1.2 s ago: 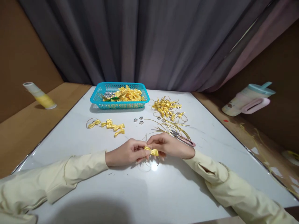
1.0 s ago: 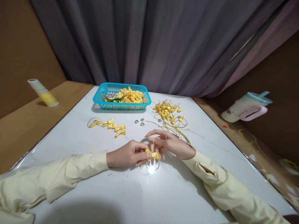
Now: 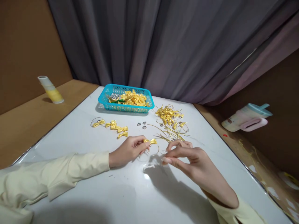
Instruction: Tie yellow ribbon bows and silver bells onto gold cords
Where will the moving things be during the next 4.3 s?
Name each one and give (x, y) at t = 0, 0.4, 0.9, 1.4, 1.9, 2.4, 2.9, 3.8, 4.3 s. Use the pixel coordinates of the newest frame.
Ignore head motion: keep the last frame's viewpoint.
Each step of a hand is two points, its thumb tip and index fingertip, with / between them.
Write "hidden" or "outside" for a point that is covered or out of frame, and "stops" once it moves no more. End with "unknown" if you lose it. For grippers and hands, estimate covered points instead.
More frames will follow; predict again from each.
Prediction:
yellow ribbon bow with gold cord and silver bell: (150, 142) (150, 137) (153, 144) (154, 152) (154, 154) (153, 153) (152, 146) stops
left hand: (151, 142)/(147, 150) (148, 139)/(147, 146) (151, 146)/(149, 153) (151, 153)/(150, 159) (151, 156)/(149, 161) (151, 154)/(148, 161) (150, 147)/(148, 154) (152, 146)/(149, 153) (151, 145)/(149, 154)
right hand: (164, 162)/(165, 166) (161, 166)/(157, 170) (165, 148)/(164, 151) (159, 152)/(160, 156) (159, 155)/(159, 158) (160, 154)/(157, 159) (165, 152)/(164, 157) (158, 157)/(157, 162) (158, 155)/(157, 159)

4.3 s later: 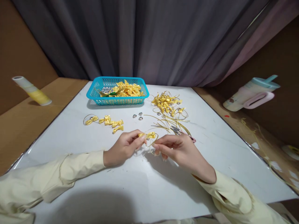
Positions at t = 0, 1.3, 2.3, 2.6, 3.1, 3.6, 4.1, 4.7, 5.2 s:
yellow ribbon bow with gold cord and silver bell: (149, 136) (149, 141) (149, 145) (149, 142) (149, 140) (150, 139) (146, 134) (147, 137) (148, 137)
left hand: (146, 136)/(145, 145) (147, 138)/(143, 150) (148, 143)/(144, 153) (147, 141)/(144, 151) (147, 138)/(144, 149) (148, 136)/(144, 148) (144, 134)/(143, 143) (144, 140)/(142, 146) (145, 139)/(142, 147)
right hand: (153, 145)/(152, 150) (161, 144)/(155, 149) (159, 148)/(155, 155) (156, 147)/(155, 154) (153, 147)/(155, 150) (151, 146)/(155, 148) (157, 137)/(158, 141) (150, 143)/(147, 148) (152, 147)/(152, 152)

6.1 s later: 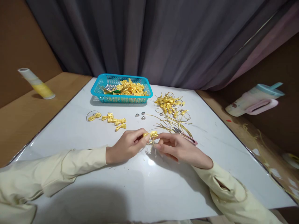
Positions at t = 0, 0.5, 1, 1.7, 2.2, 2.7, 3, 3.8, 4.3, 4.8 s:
yellow ribbon bow with gold cord and silver bell: (151, 136) (152, 135) (152, 136) (151, 137) (150, 140) (146, 138) (149, 139) (150, 141) (151, 143) (151, 145)
left hand: (149, 136)/(145, 144) (149, 136)/(146, 144) (149, 136)/(145, 144) (148, 138)/(144, 145) (147, 142)/(141, 149) (147, 140)/(141, 147) (148, 140)/(141, 147) (148, 142)/(142, 149) (149, 143)/(142, 150) (149, 146)/(141, 152)
right hand: (155, 146)/(152, 145) (153, 145)/(161, 158) (154, 144)/(161, 158) (153, 146)/(158, 157) (157, 138)/(156, 132) (152, 137)/(145, 134) (157, 135)/(154, 140) (193, 125)/(211, 120) (176, 103)/(186, 91) (163, 117)/(165, 114)

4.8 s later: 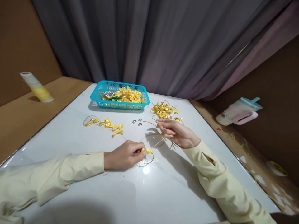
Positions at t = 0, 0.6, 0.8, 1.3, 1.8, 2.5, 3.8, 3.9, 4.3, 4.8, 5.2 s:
yellow ribbon bow with gold cord and silver bell: (147, 151) (148, 148) (147, 147) (147, 149) (150, 148) (148, 147) (147, 146) stops
left hand: (145, 151)/(137, 158) (146, 148)/(140, 155) (146, 147)/(142, 155) (148, 148)/(143, 156) (147, 146)/(140, 155) (147, 147)/(143, 154) (147, 145)/(143, 153) (147, 145)/(144, 153) (148, 148)/(143, 153) (147, 146)/(144, 153) (146, 146)/(143, 153)
right hand: (159, 124)/(161, 121) (161, 129)/(161, 131) (155, 137)/(153, 145) (150, 149)/(151, 147) (151, 147)/(151, 146) (151, 145)/(152, 145) (152, 145)/(149, 147) (152, 145)/(149, 147) (152, 146)/(149, 148) (153, 146)/(148, 148) (164, 135)/(156, 129)

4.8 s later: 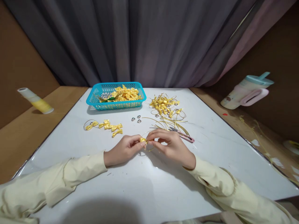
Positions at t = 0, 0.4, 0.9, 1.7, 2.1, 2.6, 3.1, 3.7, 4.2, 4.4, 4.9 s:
left hand: (145, 142)/(144, 150) (144, 142)/(143, 149) (143, 141)/(142, 149) (142, 136)/(141, 144) (143, 136)/(142, 144) (143, 136)/(142, 143) (141, 135)/(138, 142) (141, 135)/(141, 142) stops
right hand: (150, 141)/(146, 144) (160, 128)/(151, 124) (166, 122)/(162, 122) (145, 144)/(149, 150) (145, 144)/(149, 150) (145, 144)/(151, 153) (145, 141)/(147, 149) (148, 144)/(150, 152) stops

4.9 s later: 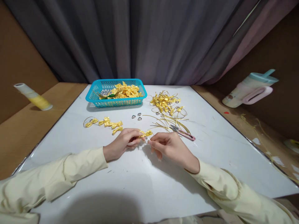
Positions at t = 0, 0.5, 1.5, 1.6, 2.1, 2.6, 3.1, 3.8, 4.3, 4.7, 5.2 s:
yellow ribbon bow with gold cord and silver bell: (146, 135) (146, 134) (146, 136) (146, 136) (146, 137) (146, 135) (146, 135) (145, 136) (140, 138) (144, 140) (145, 142)
left hand: (143, 133)/(142, 140) (144, 133)/(140, 140) (142, 135)/(132, 139) (141, 135)/(131, 139) (142, 135)/(131, 139) (143, 136)/(140, 141) (142, 135)/(138, 140) (144, 136)/(142, 144) (143, 142)/(144, 148) (144, 141)/(143, 146) (147, 144)/(144, 149)
right hand: (149, 143)/(151, 151) (148, 142)/(149, 151) (151, 146)/(150, 152) (151, 146)/(150, 153) (152, 147)/(146, 146) (150, 142)/(149, 145) (154, 147)/(152, 148) (153, 140)/(152, 137) (144, 138)/(135, 133) (146, 131)/(145, 138) (158, 117)/(158, 123)

